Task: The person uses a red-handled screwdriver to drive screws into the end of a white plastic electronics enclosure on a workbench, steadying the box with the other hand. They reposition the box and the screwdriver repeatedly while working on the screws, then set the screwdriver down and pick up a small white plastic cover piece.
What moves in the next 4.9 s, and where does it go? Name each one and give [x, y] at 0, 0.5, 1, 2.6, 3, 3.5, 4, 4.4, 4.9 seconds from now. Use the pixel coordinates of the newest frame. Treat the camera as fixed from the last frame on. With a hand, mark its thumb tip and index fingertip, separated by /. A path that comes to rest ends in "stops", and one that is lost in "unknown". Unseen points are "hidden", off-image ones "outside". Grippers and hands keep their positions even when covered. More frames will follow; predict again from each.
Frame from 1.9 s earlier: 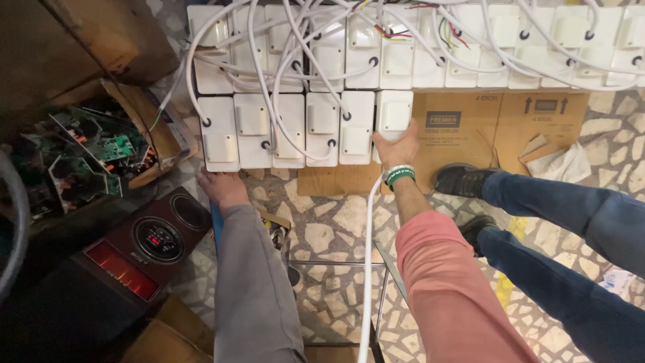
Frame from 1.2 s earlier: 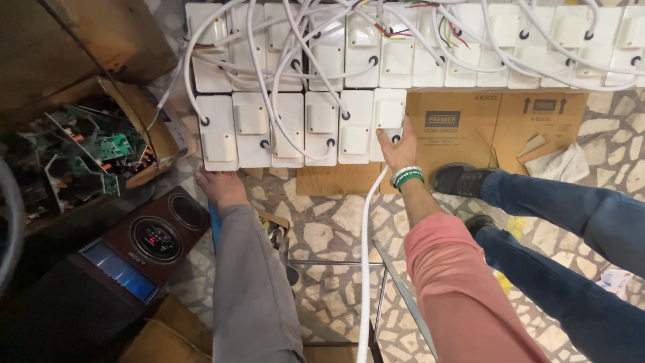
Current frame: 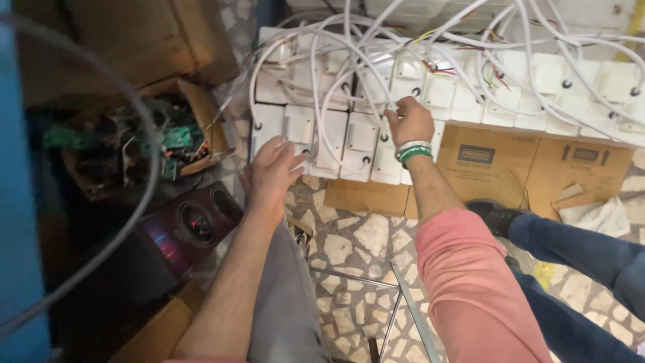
left hand: [290, 145]/[285, 136] outside outside outside outside outside unknown
right hand: [388, 109]/[399, 103] [436, 229]/[469, 215] outside outside outside unknown

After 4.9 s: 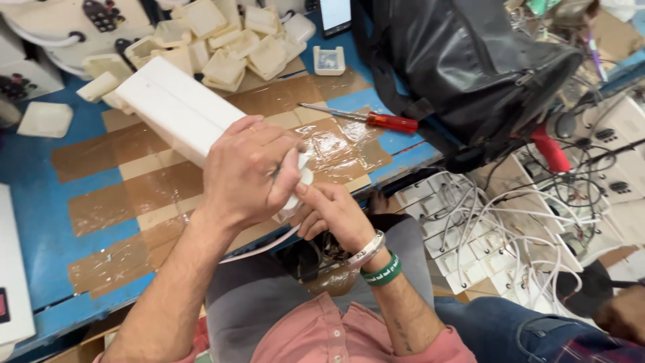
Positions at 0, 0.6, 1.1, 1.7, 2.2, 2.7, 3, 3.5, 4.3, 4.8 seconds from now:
white enclosure with black panel and power cord: [207, 131] [198, 130] [207, 131] [209, 133] [215, 136] [201, 133] [179, 133] [174, 134] stops
red-handled screwdriver: [360, 117] [360, 117] [364, 116] [410, 142] [328, 156] [312, 128] [299, 132] [297, 134] [381, 183] [380, 176]
left hand: [294, 155]/[299, 149] [293, 160]/[300, 156] [296, 158]/[302, 152] [284, 154]/[280, 138] [267, 152]/[261, 124] [259, 131]/[241, 115] [274, 136]/[263, 130] [268, 136]/[265, 130] [287, 186]/[268, 135] [288, 188]/[269, 139]
right hand: [303, 184]/[294, 206] [435, 125]/[464, 107] [389, 117]/[391, 96] [421, 156]/[390, 161] [289, 212]/[311, 167] [297, 181]/[305, 153] [292, 161]/[297, 172] [290, 161]/[292, 176] [410, 201]/[408, 187] [408, 195]/[404, 174]

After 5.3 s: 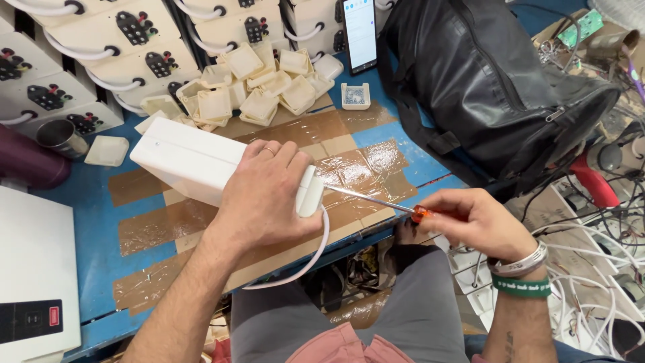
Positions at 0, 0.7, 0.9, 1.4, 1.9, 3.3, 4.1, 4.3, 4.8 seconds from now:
left hand: [316, 217]/[301, 169] [316, 218]/[298, 172] [319, 213]/[302, 173] [321, 208]/[304, 162] [316, 204]/[299, 162] [314, 205]/[298, 162] [314, 205]/[298, 164] [314, 206]/[297, 164] [317, 202]/[302, 163]
right hand: [427, 220]/[415, 217] [415, 226]/[412, 213] [415, 223]/[421, 208] [421, 217]/[421, 211] [408, 214]/[419, 198] [406, 210]/[413, 195] [420, 211]/[413, 199] [416, 215]/[409, 208] [422, 222]/[422, 202]

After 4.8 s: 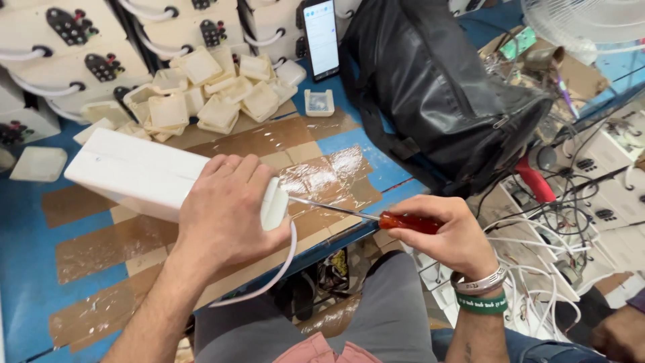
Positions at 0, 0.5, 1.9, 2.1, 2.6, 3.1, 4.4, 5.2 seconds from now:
red-handled screwdriver: [367, 216] [361, 217] [363, 203] [362, 211] [361, 205] [359, 205] [330, 215] [344, 262]
left hand: [286, 222]/[268, 181] [287, 222]/[266, 173] [281, 216]/[263, 179] [282, 217]/[261, 181] [281, 213]/[262, 178] [282, 217]/[261, 173] [274, 221]/[268, 173] [279, 205]/[263, 173]
right hand: [392, 236]/[391, 215] [384, 227]/[382, 224] [381, 215]/[386, 195] [378, 225]/[385, 204] [378, 220]/[384, 207] [378, 223]/[380, 210] [335, 248]/[340, 220] [363, 285]/[364, 262]

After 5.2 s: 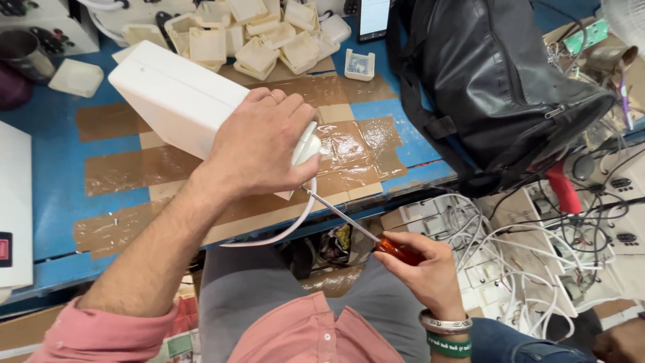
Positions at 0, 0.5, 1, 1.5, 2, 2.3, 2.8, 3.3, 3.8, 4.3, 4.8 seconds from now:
white enclosure with black panel and power cord: [207, 113] [209, 114] [207, 111] [212, 114] [214, 115] [213, 110] [228, 120] [222, 120] [176, 106] stops
red-handled screwdriver: [366, 231] [372, 221] [371, 220] [375, 219] [380, 222] [376, 221] [371, 213] [371, 212] [324, 201] [324, 208] [320, 206]
left hand: [316, 159]/[306, 123] [316, 165]/[307, 119] [316, 164]/[307, 125] [322, 166]/[309, 127] [321, 168]/[310, 128] [321, 161]/[311, 126] [180, 59]/[155, 36] [168, 63]/[153, 44] [91, 78]/[88, 81] [278, 176]/[292, 179] [276, 176]/[292, 177]
right hand: [381, 256]/[386, 235] [385, 238]/[394, 218] [388, 234]/[384, 233] [395, 235]/[398, 220] [395, 237]/[400, 222] [395, 232]/[392, 242] [394, 225]/[391, 217] [393, 218]/[388, 225] [343, 216]/[345, 205] [350, 219]/[338, 219] [346, 229]/[353, 210]

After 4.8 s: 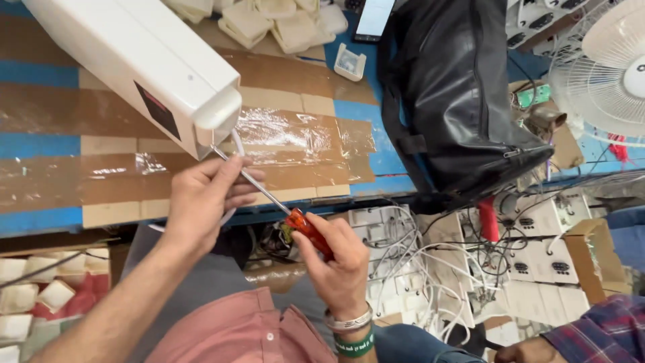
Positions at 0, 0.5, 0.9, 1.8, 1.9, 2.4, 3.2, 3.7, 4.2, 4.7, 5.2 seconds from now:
red-handled screwdriver: [278, 204] [284, 203] [288, 204] [289, 214] [288, 214] [287, 209] [285, 212] [288, 203] stops
right hand: [301, 235]/[313, 215] [311, 239]/[315, 216] [327, 239]/[316, 228] [372, 244]/[381, 202] [347, 247]/[326, 228] [307, 246]/[318, 220] [324, 243]/[306, 232] [309, 238]/[313, 212] [310, 234]/[317, 215] stops

